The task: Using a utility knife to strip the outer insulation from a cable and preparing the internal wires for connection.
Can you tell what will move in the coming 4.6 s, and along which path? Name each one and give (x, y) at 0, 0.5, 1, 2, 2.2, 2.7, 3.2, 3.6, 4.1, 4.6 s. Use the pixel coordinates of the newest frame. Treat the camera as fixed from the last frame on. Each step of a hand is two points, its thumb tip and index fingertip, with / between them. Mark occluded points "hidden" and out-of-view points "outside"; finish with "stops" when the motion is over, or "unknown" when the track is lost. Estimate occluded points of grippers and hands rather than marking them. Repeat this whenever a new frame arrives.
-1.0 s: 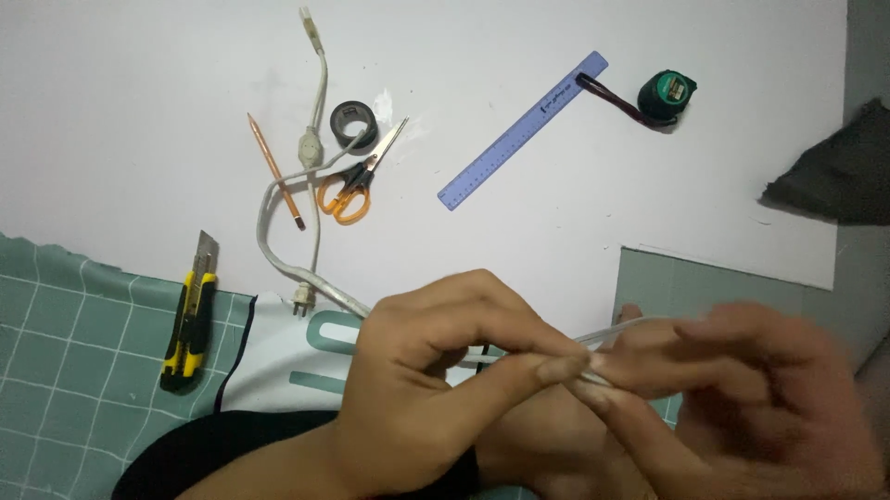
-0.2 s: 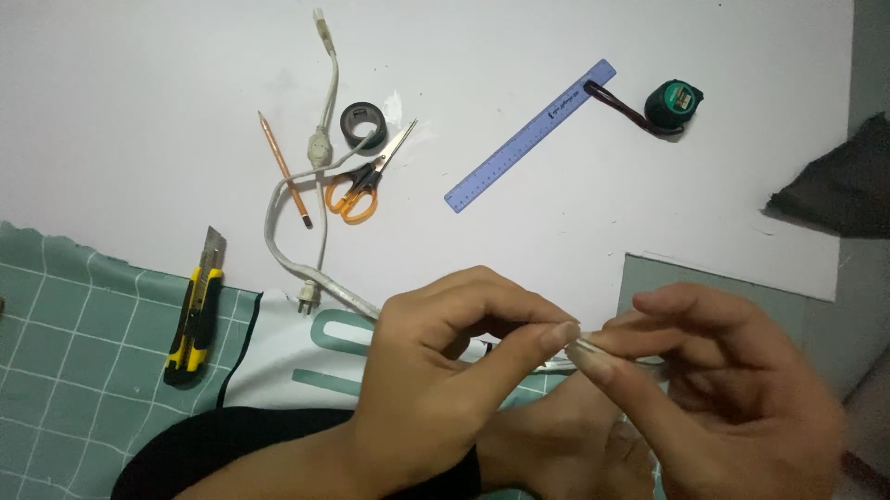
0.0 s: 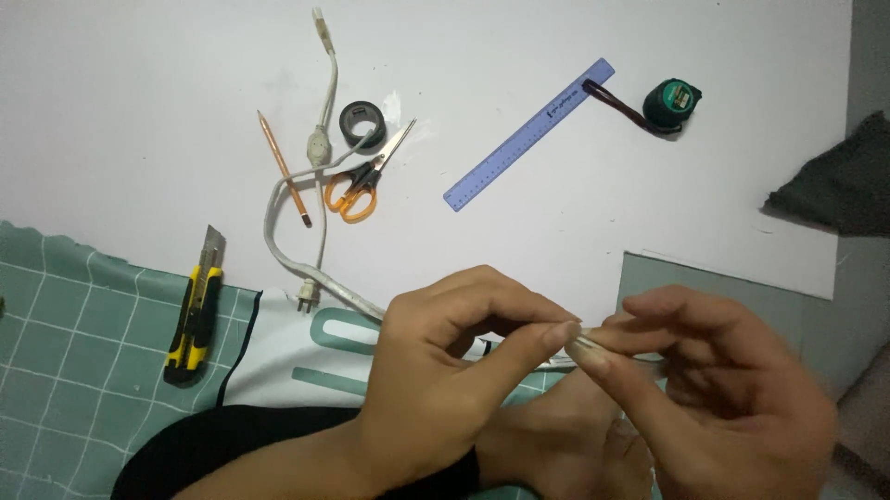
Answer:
white flat cable (LED strip): (551, 364) (506, 372) (503, 370) (504, 372) (502, 371) (485, 376) (481, 378) (481, 385) (476, 384) (473, 381)
left hand: (557, 342)/(566, 339) (540, 300)/(550, 293) (550, 310)/(564, 304) (542, 315)/(549, 309) (541, 311)/(548, 305) (530, 292)/(545, 283) (515, 322)/(525, 303) (531, 304)/(536, 309) (531, 320)/(534, 330) (527, 310)/(541, 297)
right hand: (596, 373)/(646, 305) (588, 334)/(603, 278) (605, 338)/(585, 302) (584, 346)/(559, 341) (583, 348)/(559, 349) (589, 311)/(541, 326) (581, 319)/(537, 349) (555, 340)/(520, 326) (542, 360)/(515, 352) (553, 340)/(543, 325)

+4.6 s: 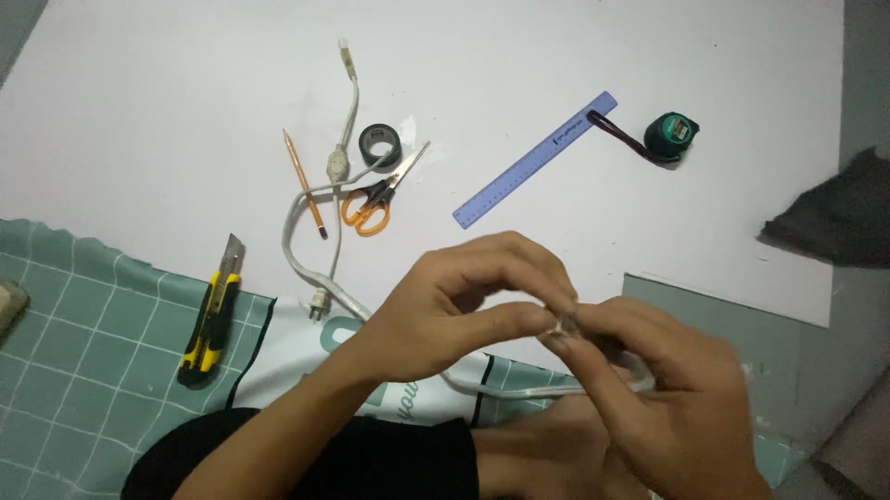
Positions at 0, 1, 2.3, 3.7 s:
white flat cable (LED strip): (487, 390) (494, 385) (494, 389) (423, 401)
left hand: (541, 324)/(555, 312) (545, 310)/(554, 301) (531, 296)/(537, 276) (442, 204)/(477, 201)
right hand: (563, 354)/(554, 339) (560, 333)/(567, 328) (562, 319)/(542, 302) (500, 278)/(481, 303)

